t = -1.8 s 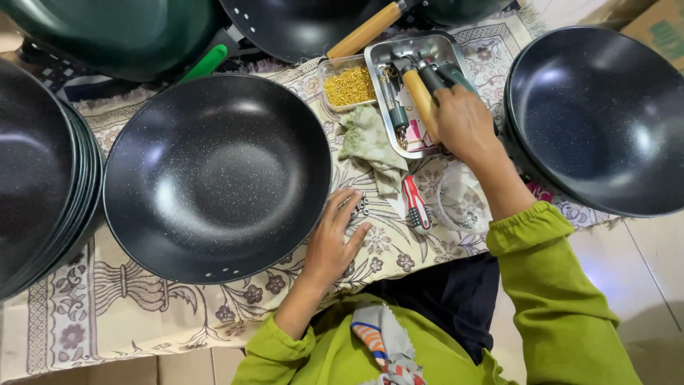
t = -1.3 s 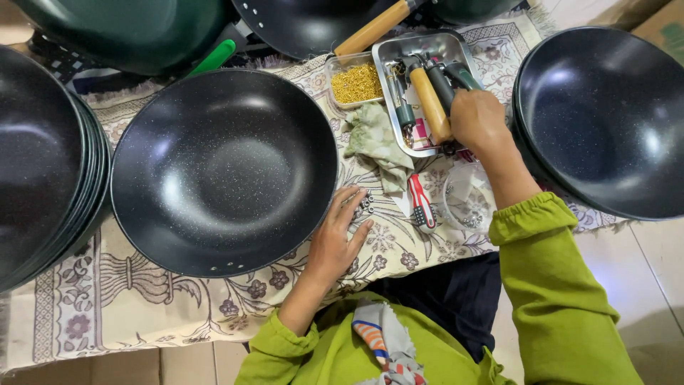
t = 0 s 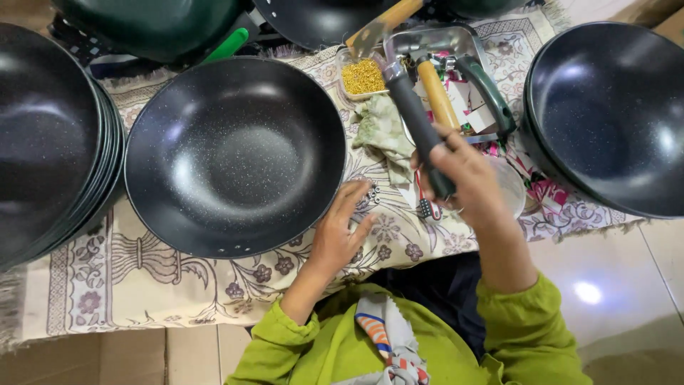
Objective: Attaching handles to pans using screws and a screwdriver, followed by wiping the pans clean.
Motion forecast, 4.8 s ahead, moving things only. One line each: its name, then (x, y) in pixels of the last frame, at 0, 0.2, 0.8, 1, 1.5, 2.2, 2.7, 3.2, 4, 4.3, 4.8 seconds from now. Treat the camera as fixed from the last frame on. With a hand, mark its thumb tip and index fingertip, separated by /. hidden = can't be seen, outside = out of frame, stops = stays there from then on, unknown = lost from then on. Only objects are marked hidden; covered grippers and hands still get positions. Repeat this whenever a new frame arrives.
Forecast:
green wok pan with black speckled interior: (235, 157) (235, 157) (235, 157) (235, 157) (235, 157) (235, 157) (235, 157) (235, 157) (236, 158) (278, 116) (293, 164)
black pan handle with metal bracket and ring: (413, 115) (390, 153) (380, 186) (396, 176) (348, 200) (349, 196) (355, 192) (355, 245) stops
left hand: (377, 215)/(371, 185) (366, 219)/(352, 184) (358, 231)/(337, 188) (356, 232)/(342, 195) (353, 221)/(340, 193) (357, 222)/(341, 188) (366, 224)/(352, 188) (349, 255)/(351, 242) (217, 271)/(185, 244) (232, 259)/(220, 223) (259, 260)/(270, 247)
right hand: (439, 147)/(423, 133) (412, 189)/(409, 153) (392, 224)/(397, 185) (398, 217)/(403, 179) (357, 235)/(356, 201) (388, 185)/(376, 179) (399, 184)/(391, 182) (370, 195)/(367, 170) (294, 239)/(295, 239) (356, 208)/(360, 180) (362, 198)/(343, 173)

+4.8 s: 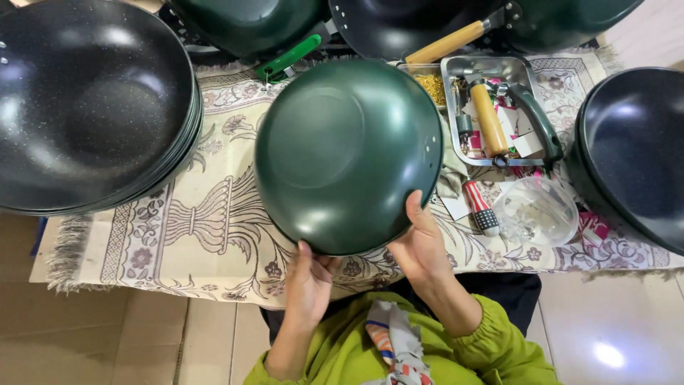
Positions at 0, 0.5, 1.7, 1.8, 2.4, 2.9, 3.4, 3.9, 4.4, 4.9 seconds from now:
green wok pan with black speckled interior: (348, 156) (332, 171) (318, 133) (319, 131) (326, 126) (323, 125) (327, 128) (348, 134) (343, 133) (338, 136)
black pan handle with metal bracket and ring: (404, 235) (404, 235) (404, 235) (404, 195) (470, 231) (392, 263) (364, 266) (381, 266) (365, 262) (354, 267)
left hand: (302, 242)/(312, 232) (236, 216)/(253, 202) (302, 194)/(319, 181) (305, 195)/(323, 182) (320, 195)/(332, 180) (329, 203)/(328, 187) (316, 193)/(339, 196) (325, 203)/(348, 201) (325, 199)/(351, 202) (342, 206)/(341, 198)
right hand: (416, 192)/(395, 171) (443, 189)/(413, 177) (385, 215)/(417, 174) (393, 212)/(420, 171) (487, 250)/(464, 220) (415, 285)/(385, 249) (387, 288)/(362, 250) (400, 292)/(377, 252) (381, 292)/(367, 256) (370, 291)/(360, 254)

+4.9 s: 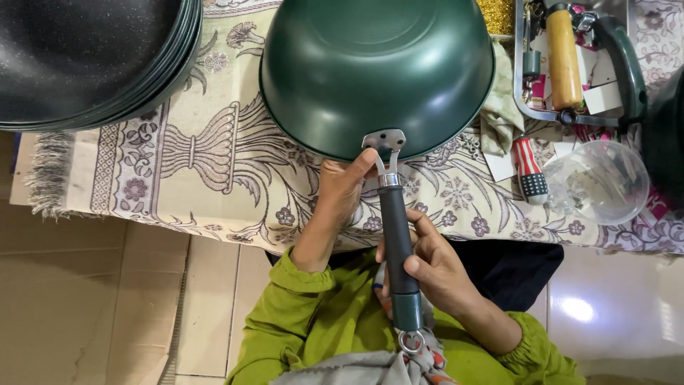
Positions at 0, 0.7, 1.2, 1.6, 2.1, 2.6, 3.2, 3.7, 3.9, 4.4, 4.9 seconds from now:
green wok pan with black speckled interior: (376, 62) (371, 64) (371, 67) (372, 76) (369, 90) (367, 91) (366, 91) (370, 95) (378, 93) stops
black pan handle with metal bracket and ring: (397, 235) (381, 239) (386, 234) (428, 229) (399, 271) (391, 269) (392, 267) (441, 243) (443, 249) (424, 260) (440, 256)
left hand: (374, 153)/(371, 143) (363, 151)/(358, 137) (364, 156)/(356, 135) (358, 166)/(370, 155) (352, 180)/(348, 216) (379, 187)/(372, 166) (380, 179)/(366, 154) (369, 176)/(375, 158) (384, 178)/(389, 157) (375, 180)/(376, 157) (389, 180)/(398, 171)
right hand: (407, 261)/(390, 213) (393, 261)/(377, 217) (396, 265)/(378, 215) (438, 265)/(420, 211) (411, 291)/(391, 248) (402, 294)/(381, 247) (406, 288)/(381, 244) (451, 264)/(431, 219) (457, 270)/(434, 223) (441, 275)/(412, 233) (456, 271)/(425, 233)

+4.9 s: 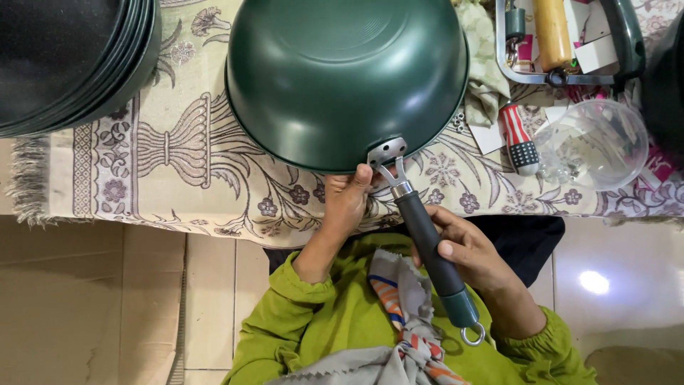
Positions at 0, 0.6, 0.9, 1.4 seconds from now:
black pan handle with metal bracket and ring: (424, 235) (426, 229) (420, 224) (412, 227)
left hand: (368, 160)/(376, 150) (359, 160)/(371, 157) (371, 154)/(357, 127) (377, 151)/(357, 131)
right hand: (440, 249)/(409, 212) (443, 239)/(412, 205) (438, 235)/(406, 203) (427, 238)/(398, 206)

